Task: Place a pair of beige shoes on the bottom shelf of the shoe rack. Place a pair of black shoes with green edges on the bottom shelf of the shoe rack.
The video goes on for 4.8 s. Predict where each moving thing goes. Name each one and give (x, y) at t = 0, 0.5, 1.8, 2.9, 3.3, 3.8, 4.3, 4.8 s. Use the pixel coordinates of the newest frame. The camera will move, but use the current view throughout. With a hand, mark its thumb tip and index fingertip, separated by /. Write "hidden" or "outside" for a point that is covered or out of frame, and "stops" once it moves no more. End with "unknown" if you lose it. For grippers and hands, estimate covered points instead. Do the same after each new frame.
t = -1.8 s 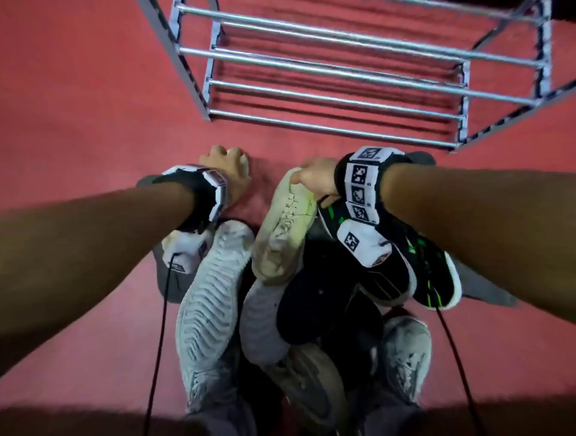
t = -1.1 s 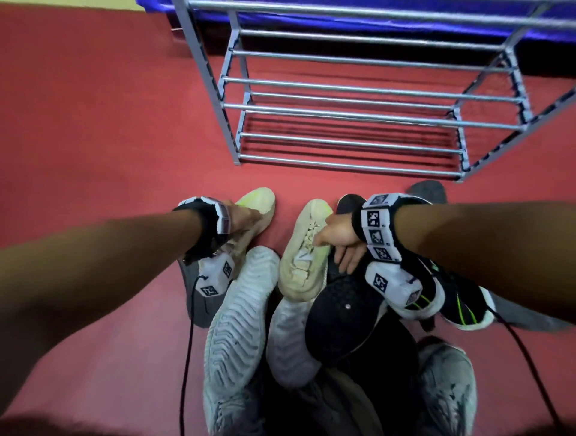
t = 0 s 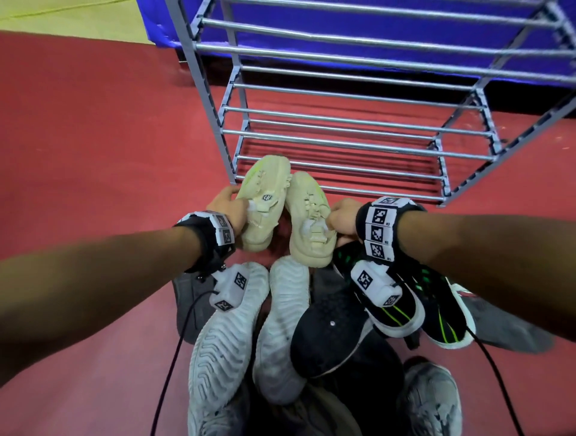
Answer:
beige sneaker: (263, 201) (279, 169) (260, 148) stops
beige sneaker: (311, 218) (319, 171) (294, 153) stops
black sneaker with green stripes: (380, 288) (380, 288) (380, 288) (380, 288) (376, 275) (372, 275) (376, 263) (345, 238)
black sneaker with green stripes: (436, 297) (436, 297) (436, 297) (436, 297) (436, 297) (436, 279) (435, 279) (414, 243)
left hand: (244, 202)/(245, 189) (262, 164)/(262, 158) (254, 172)/(248, 164) (314, 214)/(310, 220) (353, 239)/(345, 250) (353, 242)/(337, 251) (369, 247)/(350, 214) (331, 212)/(333, 185)
right hand: (328, 226)/(324, 227) (331, 183)/(328, 178) (298, 174)/(299, 169) (327, 194)/(328, 194) (383, 214)/(387, 214) (403, 232)/(413, 217) (421, 251)/(419, 230) (418, 206)/(405, 192)

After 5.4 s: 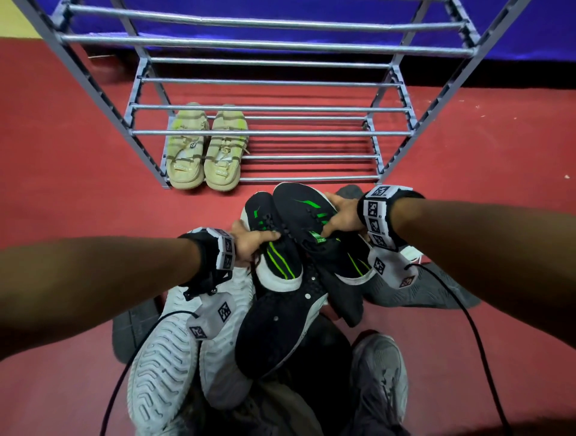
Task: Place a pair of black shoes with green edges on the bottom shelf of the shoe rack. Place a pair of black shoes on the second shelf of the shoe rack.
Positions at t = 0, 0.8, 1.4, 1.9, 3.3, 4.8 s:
black sneaker with green stripes: (272, 241) (269, 187) (279, 148) (277, 151) (322, 132) (307, 143)
black sneaker with green stripes: (321, 232) (323, 185) (318, 146) (319, 157) (356, 140) (350, 142)
black sneaker with white pattern: hidden hidden hidden hidden (349, 215) (324, 202)
left hand: (288, 233)/(261, 230) (279, 208)/(248, 169) (285, 173)/(273, 167) (285, 184)/(262, 177) (327, 173)/(311, 167) (284, 187)/(291, 206)
right hand: (319, 237)/(321, 198) (329, 181)/(341, 160) (329, 158)/(329, 145) (314, 179)/(331, 178) (363, 180)/(366, 174) (314, 187)/(312, 168)

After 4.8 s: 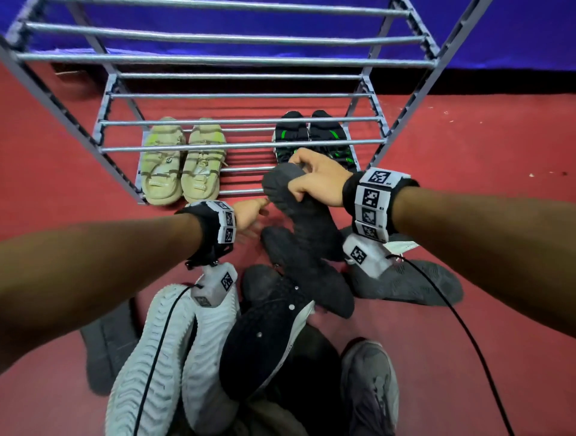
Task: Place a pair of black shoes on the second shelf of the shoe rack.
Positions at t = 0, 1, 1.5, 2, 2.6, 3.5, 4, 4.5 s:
black sneaker with white pattern: (306, 212) (254, 253) (233, 260) (232, 271) (255, 282) (246, 268) (251, 263) (259, 261)
black sneaker with white pattern: (308, 271) (308, 271) (307, 262) (310, 249) (293, 235) (249, 229) (244, 232) (234, 237)
left hand: (267, 199)/(274, 217) (244, 252)/(243, 245) (227, 252)/(230, 255) (227, 259)/(227, 263) (252, 266)/(256, 252) (226, 238)/(218, 225) (212, 234)/(201, 231) (206, 230)/(213, 250)
right hand: (295, 198)/(292, 180) (302, 200)/(297, 201) (287, 256)/(290, 231) (298, 235)/(299, 215) (293, 219)/(267, 210) (254, 223)/(253, 196) (287, 245)/(301, 243) (291, 236)/(295, 241)

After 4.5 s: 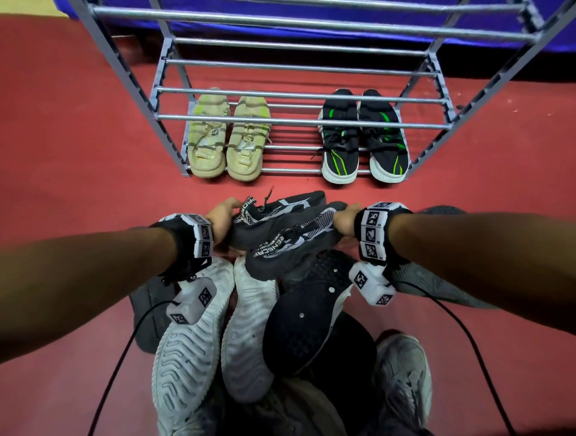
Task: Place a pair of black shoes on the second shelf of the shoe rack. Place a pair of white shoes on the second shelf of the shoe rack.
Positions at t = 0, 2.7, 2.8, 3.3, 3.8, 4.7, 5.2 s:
black sneaker with white pattern: (295, 243) (295, 80) (282, 79) (247, 106) (248, 104) (233, 89) (235, 90)
black sneaker with white pattern: (273, 217) (232, 72) (220, 79) (203, 109) (199, 103) (186, 89) (176, 77)
left hand: (247, 206)/(252, 228) (209, 79)/(194, 49) (190, 83)/(177, 58) (188, 108)/(179, 94) (192, 130)/(201, 136) (178, 115)/(158, 90) (199, 113)/(207, 115)
right hand: (331, 221)/(333, 226) (306, 65)/(332, 46) (291, 70)/(311, 53) (253, 93)/(266, 91) (233, 117)/(266, 111) (249, 108)/(248, 94) (248, 138)/(248, 134)

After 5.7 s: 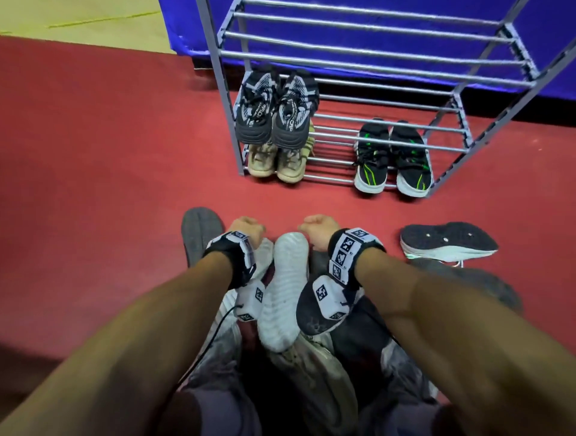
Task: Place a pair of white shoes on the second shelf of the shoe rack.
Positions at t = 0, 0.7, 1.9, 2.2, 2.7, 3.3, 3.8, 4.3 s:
white sneaker with ribbed sole: (236, 301) (244, 293) (311, 212) (310, 230) (314, 242) (305, 252) (311, 245) (354, 213)
white sneaker with ribbed sole: (284, 291) (282, 297) (343, 221) (345, 241) (355, 271) (345, 253) (349, 251) (398, 222)
left hand: (262, 229)/(259, 229) (268, 251)/(254, 238) (304, 220)/(302, 206) (301, 221)/(292, 222) (315, 233)/(300, 226) (292, 251)/(288, 238) (311, 240)/(296, 234) (343, 219)/(331, 193)
right hand: (297, 227)/(302, 223) (270, 264)/(290, 237) (360, 198)/(379, 193) (387, 191)/(370, 206) (349, 256)/(354, 258) (354, 249)/(360, 245) (364, 246)/(359, 251) (420, 232)/(422, 211)

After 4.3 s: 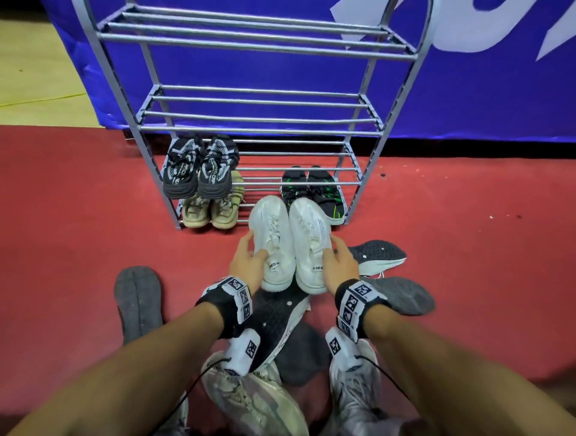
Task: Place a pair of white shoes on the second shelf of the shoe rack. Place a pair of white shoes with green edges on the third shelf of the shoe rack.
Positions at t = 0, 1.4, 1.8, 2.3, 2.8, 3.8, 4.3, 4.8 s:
white sneaker with ribbed sole: (273, 244) (301, 165) (300, 163) (306, 154) (305, 161) stops
white sneaker with ribbed sole: (311, 245) (331, 167) (331, 166) (336, 157) stops
left hand: (265, 250)/(253, 230) (302, 163)/(288, 161) (299, 170)/(285, 168) (306, 169)/(301, 161) (304, 174)/(298, 166) (345, 245)/(347, 243) (354, 268)/(344, 246) (350, 253)/(342, 249)
right hand: (327, 250)/(328, 234) (340, 164)/(340, 169) (329, 185)/(336, 184) (335, 181)/(341, 169) (336, 181)/(342, 174) (376, 267)/(375, 274) unknown

